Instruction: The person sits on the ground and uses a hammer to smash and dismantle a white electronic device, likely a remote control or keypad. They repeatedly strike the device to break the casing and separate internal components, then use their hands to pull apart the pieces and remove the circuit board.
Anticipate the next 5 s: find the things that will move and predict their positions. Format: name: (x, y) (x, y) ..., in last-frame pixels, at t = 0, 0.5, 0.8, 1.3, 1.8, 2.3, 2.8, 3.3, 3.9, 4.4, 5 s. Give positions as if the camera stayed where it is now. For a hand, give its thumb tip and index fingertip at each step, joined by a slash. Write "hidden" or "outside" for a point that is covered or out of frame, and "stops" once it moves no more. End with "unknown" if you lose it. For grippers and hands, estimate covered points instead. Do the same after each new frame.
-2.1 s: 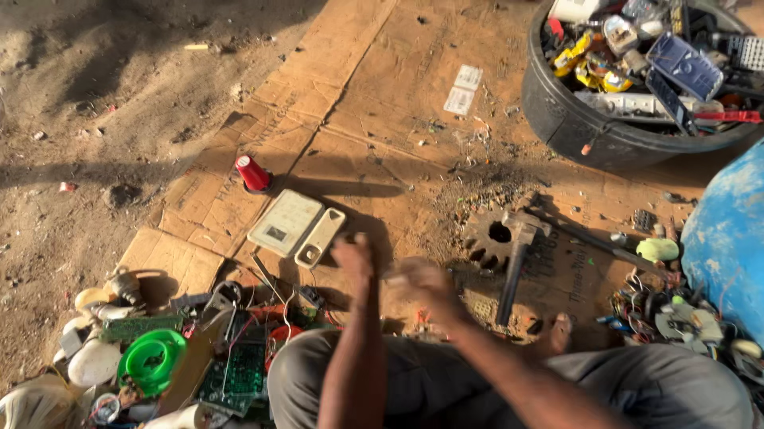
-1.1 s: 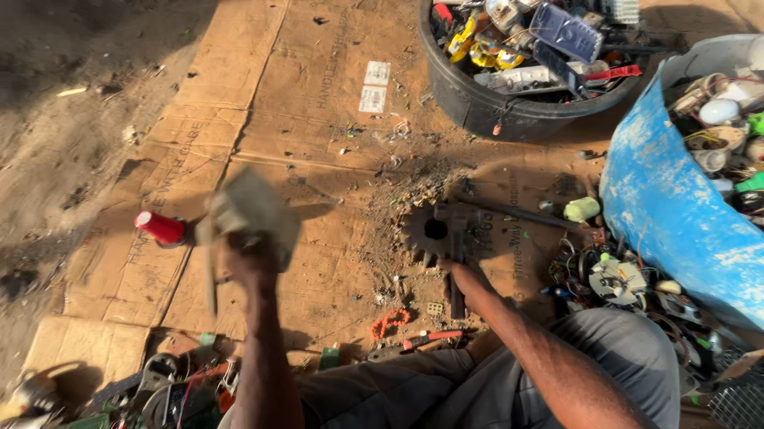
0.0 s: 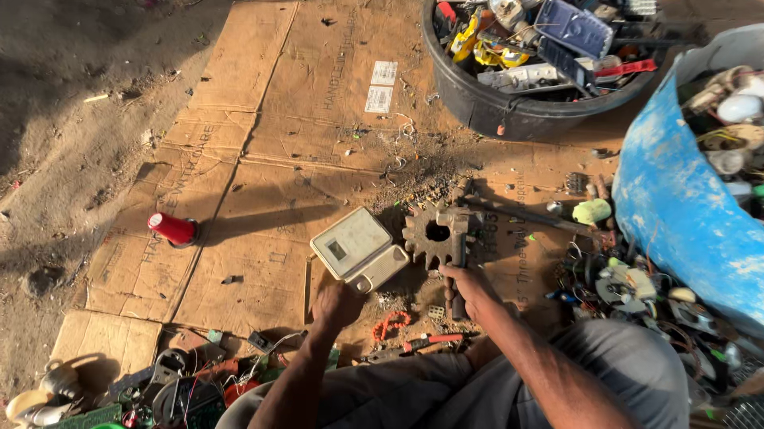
cream plastic telephone body: (359, 250) (367, 247) (394, 215) (421, 216) (425, 215) (432, 206) (458, 236) (446, 213) (433, 211) (355, 212) (342, 226)
metal-handled hammer: (457, 253) (458, 250) (460, 251) (481, 213) (539, 169) (543, 174) (481, 214) (475, 246) (463, 222) (462, 291) (416, 312)
left hand: (362, 295)/(352, 303) (340, 242)/(332, 252) (381, 240)/(364, 226) (403, 245)/(383, 229) (411, 245)/(391, 220) (416, 244)/(399, 220) (439, 258)/(423, 229) (427, 240)/(409, 221) (415, 237)/(398, 222) (338, 244)/(335, 236) (352, 242)/(341, 235)
right hand: (442, 266)/(449, 277) (439, 266)/(444, 273) (441, 262)/(448, 274) (473, 252)/(487, 252) (517, 225)/(520, 232) (533, 238)/(547, 244) (473, 255)/(495, 258) (482, 269)/(497, 273) (479, 252)/(490, 257) (459, 316)/(466, 314) (439, 342)/(443, 330)

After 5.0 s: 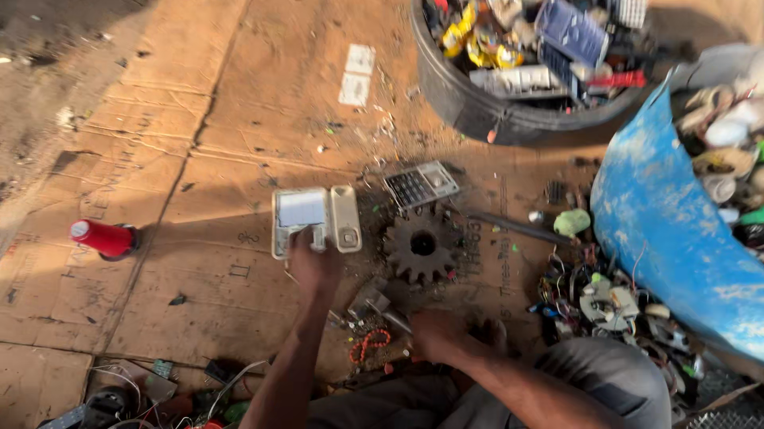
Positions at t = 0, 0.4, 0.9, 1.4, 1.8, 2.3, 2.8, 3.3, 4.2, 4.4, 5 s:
metal-handled hammer: (394, 316) (397, 320) (401, 326) (406, 332) stops
black and silver keypad panel: (420, 186) (420, 186) (435, 180) (412, 227) (380, 357) (402, 370) (392, 369) (382, 397) (378, 369) (370, 361) (602, 315)
left hand: (328, 241)/(315, 232) (404, 191)/(393, 196) (403, 191)/(393, 194) (361, 246)/(368, 247) (331, 330)/(335, 323) (388, 383)/(387, 368) outside (359, 362)/(357, 341) (360, 343)/(358, 341) (337, 318)/(350, 322) (306, 316)/(306, 292)
right hand: (417, 347)/(421, 334) (391, 345)/(397, 313) (384, 333)/(395, 335) (427, 238)/(464, 215) (405, 325)/(417, 310) (431, 324)/(432, 316) (421, 338)/(422, 323) (419, 348)/(416, 331) (422, 327)/(418, 321) (428, 322)/(419, 309) (569, 344)/(557, 333)

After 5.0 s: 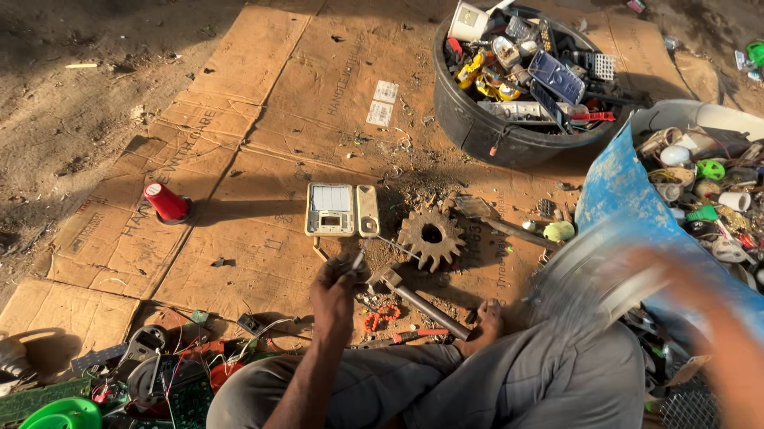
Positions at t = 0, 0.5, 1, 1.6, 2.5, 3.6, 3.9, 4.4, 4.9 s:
cream plastic telephone body: (341, 210) (341, 210) (341, 224) (362, 204) (407, 230) (444, 231) (447, 232) (436, 222) (446, 223)
metal-handled hammer: (421, 304) (421, 304) (421, 304) (426, 308) (465, 240) (527, 219) (524, 218) (495, 227) (513, 207)
thin grey ribbon strip: (384, 242) (424, 308) hidden hidden hidden hidden hidden hidden hidden
left hand: (349, 274)/(349, 256) (400, 303)/(403, 283) (317, 241)/(305, 256) (331, 214)/(330, 219) (382, 240)/(381, 244) (418, 255)/(417, 225) (419, 251)/(419, 226) (426, 238)/(412, 219) (432, 235)/(422, 225)
right hand: (566, 314)/(557, 311) (451, 309)/(441, 302) (453, 272)/(458, 270) (425, 323)/(432, 323) (462, 276)/(481, 256) (504, 253)/(517, 241) (504, 251)/(515, 237) (496, 264)/(502, 244) (528, 231)/(542, 216)

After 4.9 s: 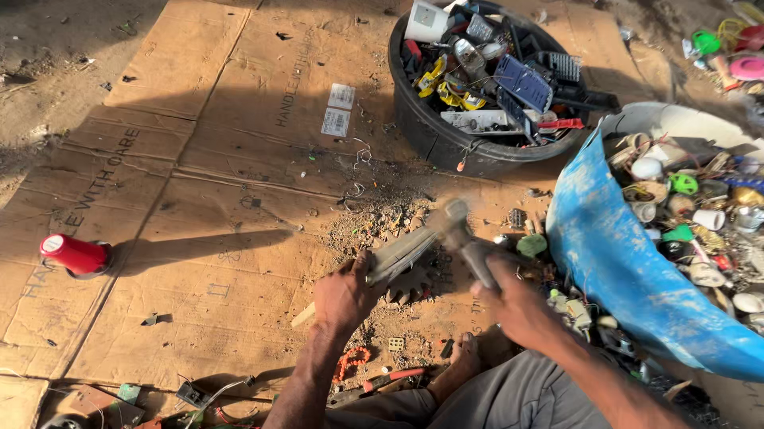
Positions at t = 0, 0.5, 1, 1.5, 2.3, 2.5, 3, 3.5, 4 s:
cream plastic telephone body: (401, 254) (399, 243) (401, 251) (384, 231) (324, 237) (326, 226) (397, 234) (398, 248) (411, 244)
metal-handled hammer: (472, 253) (496, 245) (646, 225) (515, 246) (443, 297) (451, 299) (489, 275) (453, 270) (460, 263)
left hand: (385, 274)/(374, 262) (383, 266)/(364, 249) (382, 275)/(365, 261) (361, 248)/(358, 248) (338, 256)/(327, 252) (331, 234)/(310, 224) (380, 248)/(383, 225) (388, 247)/(388, 234) (401, 268)/(383, 261)
right hand: (489, 276)/(503, 254) (484, 290)/(490, 280) (551, 270)/(549, 274) (500, 280)/(499, 271) (435, 316)/(431, 303) (443, 314)/(440, 307) (472, 308)/(479, 280) (458, 303)/(463, 264) (468, 282)/(476, 259)

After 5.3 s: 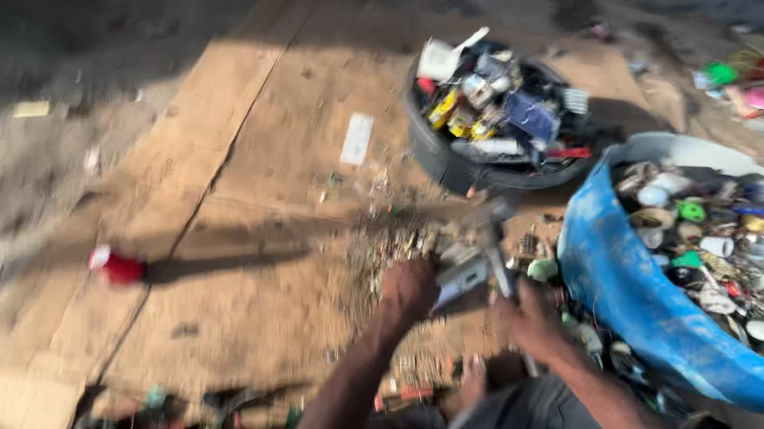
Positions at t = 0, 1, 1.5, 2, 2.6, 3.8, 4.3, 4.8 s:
cream plastic telephone body: (457, 276) (415, 269) (416, 258) (434, 255) (426, 257) (412, 255) (396, 250) (380, 261)
metal-handled hammer: (498, 262) (465, 280) (590, 254) (557, 233) (558, 236) (465, 280) (483, 260) (439, 310)
left hand: (425, 276)/(420, 274) (407, 287)/(387, 257) (399, 281)/(391, 270) (409, 282)/(401, 261) (403, 294)/(392, 275) (391, 288)/(373, 272) (377, 277)/(365, 263) (364, 287)/(360, 272)
right hand: (489, 292)/(499, 283) (469, 318)/(481, 305) (535, 313)/(541, 317) (537, 298)/(545, 295) (534, 270)/(536, 267) (497, 292)/(505, 298) (463, 288)/(469, 293) (411, 287)/(434, 254)

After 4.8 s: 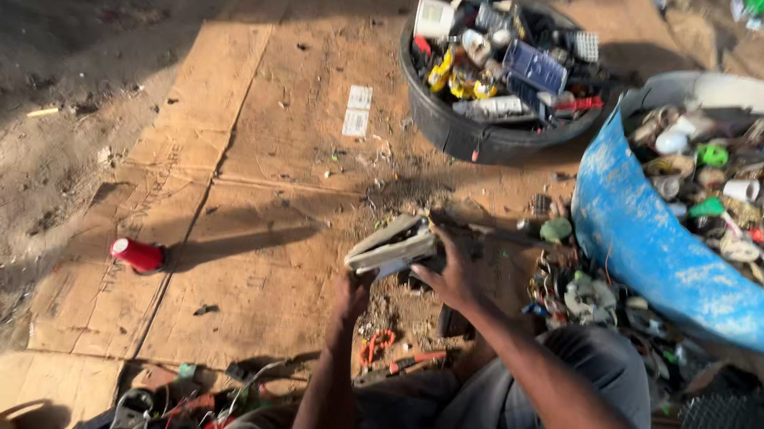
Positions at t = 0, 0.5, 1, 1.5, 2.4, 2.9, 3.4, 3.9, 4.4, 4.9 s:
cream plastic telephone body: (390, 247) (341, 282) (356, 302) (354, 306) (369, 316) (365, 308) (357, 308) (361, 308) (379, 261) (396, 243)
left hand: (378, 273)/(373, 259) (316, 262)/(318, 267) (317, 254)/(313, 275) (321, 247)/(321, 267) (396, 285)/(379, 287) (397, 255)/(394, 258) (396, 233)/(380, 234) (387, 231)/(374, 236) (315, 269)/(308, 254) (367, 262)/(354, 242)
right hand: (422, 269)/(443, 236) (334, 300)/(327, 293) (335, 323)/(329, 323) (341, 348)/(332, 341) (371, 333)/(359, 319) (363, 328)/(363, 320) (354, 326)/(359, 314) (359, 327)/(359, 310) (401, 276)/(407, 252) (408, 275)/(406, 269)

